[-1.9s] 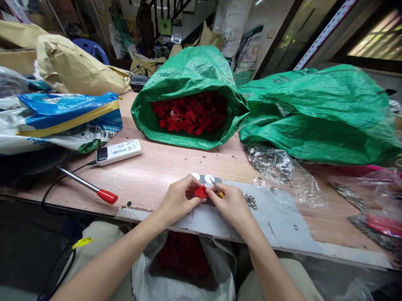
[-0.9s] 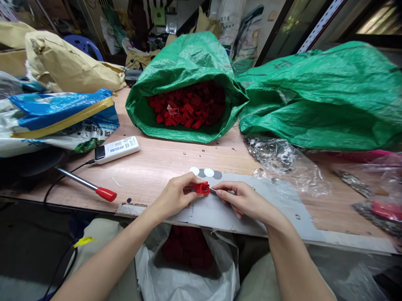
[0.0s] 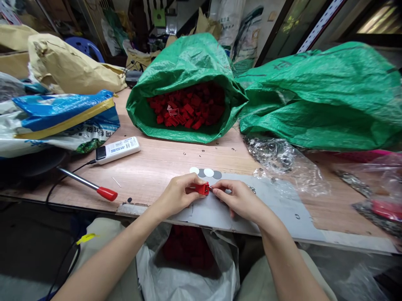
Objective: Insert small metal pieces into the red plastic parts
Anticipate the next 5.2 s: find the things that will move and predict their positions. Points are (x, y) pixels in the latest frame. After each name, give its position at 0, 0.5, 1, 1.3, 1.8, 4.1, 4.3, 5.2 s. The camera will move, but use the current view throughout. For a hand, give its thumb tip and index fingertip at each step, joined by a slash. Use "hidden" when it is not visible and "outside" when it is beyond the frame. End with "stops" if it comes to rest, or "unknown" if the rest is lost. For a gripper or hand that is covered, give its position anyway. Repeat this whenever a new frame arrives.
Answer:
red plastic part: (202, 189) (202, 187) (202, 189) (203, 189) (203, 189) (187, 170) (188, 174) (189, 175)
left hand: (205, 194)/(203, 189) (206, 193)/(202, 187) (205, 194)/(206, 189) (206, 194)/(207, 189) (206, 194)/(205, 189) (186, 160)/(191, 172) (186, 161)/(189, 175) (184, 166)/(184, 180)
right hand: (213, 190)/(210, 195) (213, 189)/(211, 195) (213, 191)/(211, 195) (211, 191)/(210, 196) (212, 191)/(211, 197) (199, 184)/(196, 166) (198, 182)/(192, 166) (204, 172)/(199, 163)

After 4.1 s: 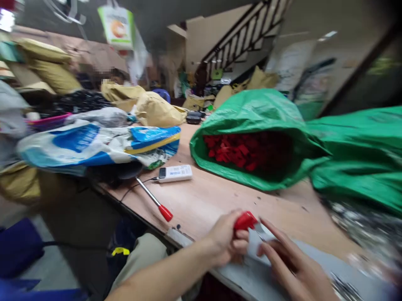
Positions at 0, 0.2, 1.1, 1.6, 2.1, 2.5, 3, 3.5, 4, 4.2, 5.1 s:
red plastic part: (245, 222) (246, 226) (252, 229) hidden hidden hidden hidden hidden hidden hidden hidden
red plastic part: hidden hidden hidden hidden (258, 174) (264, 230) (263, 247) stops
clear plastic bag of metal pieces: (367, 230) (367, 230) (367, 230) (367, 230) (367, 230) (367, 230) outside outside outside outside outside
left hand: (245, 209)/(249, 225) (246, 210)/(246, 228) (249, 217)/(242, 232) outside (256, 228)/(253, 222) (273, 244)/(265, 224) (268, 251)/(264, 243) (264, 250)/(264, 241) stops
right hand: (261, 246)/(255, 220) (261, 243)/(251, 218) (272, 234)/(260, 218) (260, 189)/(264, 176) (257, 184)/(257, 185) (273, 248)/(260, 244) outside (355, 232)/(364, 225) (366, 234)/(401, 246) (371, 238)/(382, 247) (368, 247)/(388, 256)

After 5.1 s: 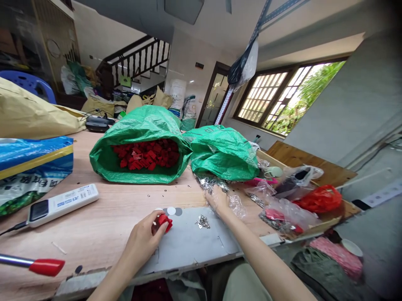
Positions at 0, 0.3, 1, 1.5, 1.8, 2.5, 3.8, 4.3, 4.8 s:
right hand: (208, 190)/(213, 191) (211, 191)/(215, 190) (219, 187)/(223, 196) (209, 184)/(213, 192) (176, 193)/(184, 199) (186, 194)/(184, 193) (288, 192)/(286, 197) (184, 194)/(182, 194) (177, 189)/(179, 191)

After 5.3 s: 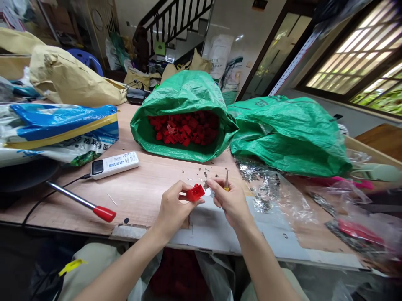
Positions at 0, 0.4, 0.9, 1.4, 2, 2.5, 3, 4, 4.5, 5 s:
red plastic part: (195, 193) (198, 196) (196, 195) (195, 196) (198, 202) (202, 212) (200, 206) (200, 209) stops
small yellow-handled metal tool: (227, 183) (222, 190) (220, 193) (218, 192) (216, 196) (221, 207) (244, 206) (218, 200) stops
left hand: (204, 199)/(194, 193) (205, 200)/(193, 198) (201, 198)/(194, 197) (197, 197)/(196, 197) (200, 201)/(200, 202) (205, 219)/(200, 210) (201, 210)/(198, 207) (197, 210)/(197, 211) stops
right hand: (208, 178)/(206, 182) (206, 185)/(204, 186) (205, 187)/(203, 188) (201, 188)/(202, 190) (203, 194)/(204, 200) (208, 210)/(201, 208) (239, 210)/(238, 213) (206, 202)/(208, 207) stops

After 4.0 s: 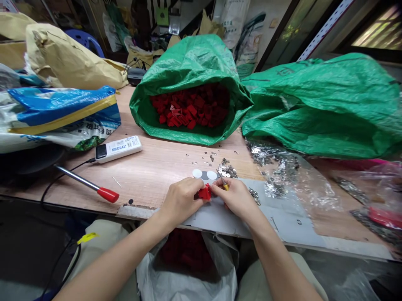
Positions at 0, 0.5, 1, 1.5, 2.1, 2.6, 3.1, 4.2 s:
small yellow-handled metal tool: (224, 184) (223, 184) (222, 185) (220, 188) (219, 195) (217, 193) (221, 196) (220, 197)
left hand: (201, 193)/(201, 195) (201, 193)/(200, 196) (198, 193)/(199, 196) (205, 195)/(205, 185) (205, 195)/(207, 190) (205, 195)/(204, 192) (203, 195)/(203, 194) (200, 196)/(203, 198)
right hand: (211, 186)/(213, 191) (212, 185)/(212, 191) (212, 186)/(213, 191) (220, 186)/(217, 196) (217, 195)/(208, 196) (217, 194)/(207, 192) (216, 194)/(206, 195) (216, 194)/(206, 199)

